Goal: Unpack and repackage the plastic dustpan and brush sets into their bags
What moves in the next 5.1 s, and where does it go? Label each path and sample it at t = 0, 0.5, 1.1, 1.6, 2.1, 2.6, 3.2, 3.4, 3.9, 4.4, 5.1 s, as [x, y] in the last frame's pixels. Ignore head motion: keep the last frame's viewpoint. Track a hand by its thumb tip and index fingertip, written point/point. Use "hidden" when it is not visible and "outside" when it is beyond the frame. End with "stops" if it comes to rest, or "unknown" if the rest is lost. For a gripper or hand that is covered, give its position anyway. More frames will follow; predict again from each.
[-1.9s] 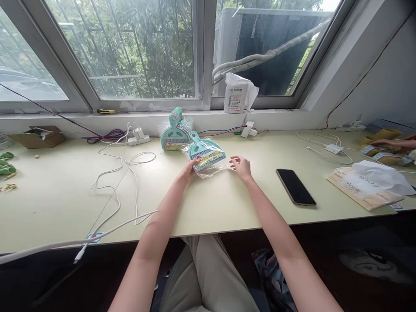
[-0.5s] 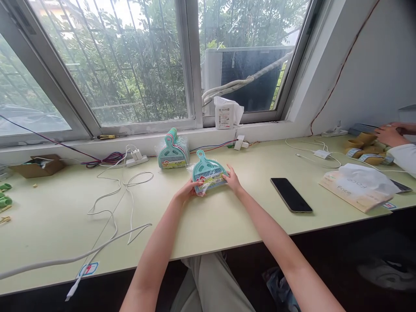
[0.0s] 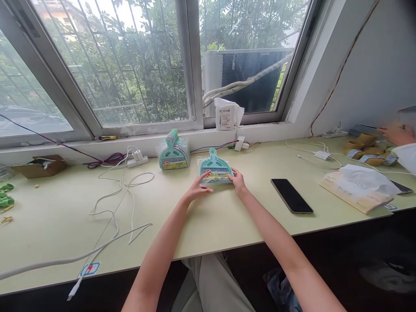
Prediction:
teal plastic dustpan: [216, 171] [211, 171] [205, 173] [179, 166] [172, 160] stops
teal hand brush with blue bristles: [215, 166] [211, 166] [204, 169] [178, 162] [171, 156] stops
colorful paper label card: [216, 178] [212, 178] [204, 179] [180, 172] [172, 166] stops
clear plastic bag: [215, 172] [211, 173] [205, 174] [179, 167] [172, 161] stops
left hand: [212, 191]/[211, 172] [201, 178]/[195, 167] [192, 180]/[191, 175] [169, 178]/[161, 176] [180, 179]/[174, 170] [176, 176]/[171, 168] [176, 179]/[179, 175] [187, 183]/[193, 180] [189, 180]/[194, 182] [174, 180]/[178, 181] [170, 177]/[172, 175]
right hand: [228, 175]/[229, 168] [225, 174]/[227, 167] [217, 181]/[216, 176] [194, 172]/[192, 168] [184, 165]/[188, 165] [184, 164]/[186, 162] [195, 177]/[194, 177] [199, 175]/[197, 174] [200, 173]/[199, 173] [197, 176]/[195, 177] [185, 169]/[188, 164]

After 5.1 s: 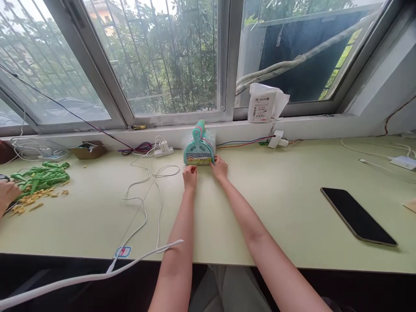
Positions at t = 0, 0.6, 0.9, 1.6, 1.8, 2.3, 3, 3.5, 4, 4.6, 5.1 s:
teal plastic dustpan: [198, 153] [203, 155] [217, 168] [228, 175] [233, 176] [245, 174] [251, 176] [250, 176] [240, 175] [241, 181] [252, 190]
teal hand brush with blue bristles: [198, 150] [203, 151] [217, 163] [226, 169] [231, 170] [242, 171] [248, 173] [246, 174] [238, 169] [239, 175] [252, 183]
colorful paper label card: [199, 160] [204, 163] [217, 176] [230, 182] [237, 182] [254, 179] [260, 179] [258, 180] [254, 181] [309, 180] [309, 180]
clear plastic bag: [198, 154] [203, 157] [217, 169] [229, 179] [233, 179] [243, 176] [196, 160] [176, 169] [172, 175] stops
left hand: [196, 170]/[198, 168] [188, 169]/[190, 165] [196, 163]/[194, 160] [218, 169]/[217, 169] [220, 169]/[220, 167] [231, 176]/[234, 173] [183, 168]/[188, 166] [176, 171]/[167, 159] [228, 173]/[227, 169] [225, 170]/[228, 170] [241, 178]/[245, 175]
right hand: [211, 162]/[214, 158] [219, 166]/[217, 163] [233, 174]/[230, 172] [246, 193]/[239, 197] [244, 184]/[242, 190] [254, 178]/[256, 176] [261, 177]/[266, 173] [259, 179]/[263, 176] [253, 181]/[250, 185] [273, 173]/[264, 175] [260, 176]/[258, 182]

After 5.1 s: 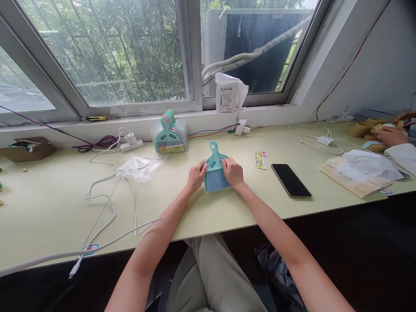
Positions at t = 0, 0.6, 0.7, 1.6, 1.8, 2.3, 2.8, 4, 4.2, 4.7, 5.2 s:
teal plastic dustpan: [216, 173] [206, 176] [204, 174] [196, 175] [196, 175] [196, 175] [196, 175] [202, 169] [211, 173] [228, 174] [227, 176]
teal hand brush with blue bristles: [216, 167] [239, 161] [242, 159] [230, 173] [229, 173] [231, 171] [231, 171] [238, 172] [234, 172] [225, 173] [224, 174]
left hand: [207, 164]/[211, 161] [196, 164]/[199, 165] [191, 164]/[194, 165] [181, 164]/[182, 168] [180, 164]/[181, 168] [163, 158]/[166, 161] [167, 158]/[170, 162] [186, 168]/[186, 174] [199, 169]/[195, 177] [208, 175]/[212, 170] [203, 174]/[211, 173]
right hand: [224, 160]/[223, 166] [241, 153]/[237, 163] [246, 152]/[241, 162] [226, 167]/[231, 168] [228, 164]/[231, 166] [266, 153]/[263, 156] [260, 153]/[256, 152] [235, 170]/[230, 164] [228, 168]/[225, 163] [220, 174]/[214, 169] [218, 174]/[212, 168]

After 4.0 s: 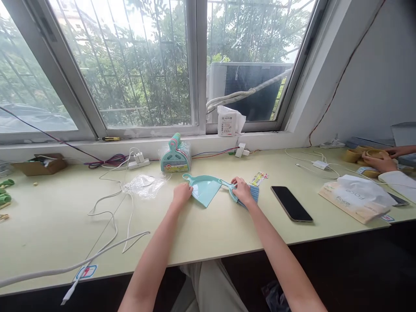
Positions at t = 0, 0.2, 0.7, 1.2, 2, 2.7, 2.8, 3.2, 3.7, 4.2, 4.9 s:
teal plastic dustpan: [205, 189] [214, 193] [230, 195] [229, 196] [228, 194] [229, 191] [230, 193] [230, 192] [230, 191] [230, 195] [205, 180]
teal hand brush with blue bristles: [240, 192] [236, 193] [227, 194] [227, 195] [226, 193] [227, 191] [228, 193] [228, 192] [228, 191] [228, 191] [203, 177]
left hand: [190, 186]/[189, 193] [203, 188]/[198, 196] [211, 195]/[215, 190] [206, 194]/[213, 192] [208, 194]/[213, 191] [210, 194]/[215, 192] [209, 194]/[216, 191] [209, 195]/[215, 192] [210, 194]/[215, 194] [208, 180]/[210, 176] [198, 181]/[196, 177]
right hand: [237, 190]/[232, 185] [230, 189]/[227, 183] [223, 194]/[217, 189] [221, 194]/[215, 188] [221, 192]/[219, 190] [223, 192]/[220, 189] [223, 192]/[220, 189] [223, 193]/[220, 189] [224, 192]/[220, 188] [225, 185]/[225, 181] [242, 183]/[245, 177]

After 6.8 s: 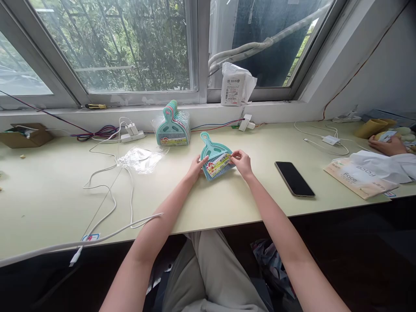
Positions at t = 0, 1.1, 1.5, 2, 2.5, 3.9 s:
left hand: [209, 157]/[209, 155] [212, 164]/[206, 154] [212, 163]/[207, 153] [212, 165]/[208, 154] [212, 162]/[207, 153] [209, 162]/[204, 154]
right hand: [228, 156]/[233, 156] [232, 154]/[234, 157] [231, 154]/[233, 157] [230, 155]/[233, 154] [221, 160]/[221, 158] [221, 160]/[221, 158]

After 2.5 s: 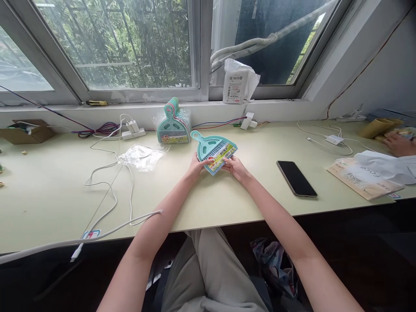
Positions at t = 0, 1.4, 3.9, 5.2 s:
teal hand brush with blue bristles: [213, 149] [211, 150] [204, 147] [205, 146]
left hand: [213, 160]/[207, 151] [210, 161]/[205, 152] [205, 158]/[199, 151] [205, 157]/[199, 150]
right hand: [222, 158]/[222, 156] [222, 159]/[222, 156] [236, 176]/[238, 168] [214, 154]/[215, 151]

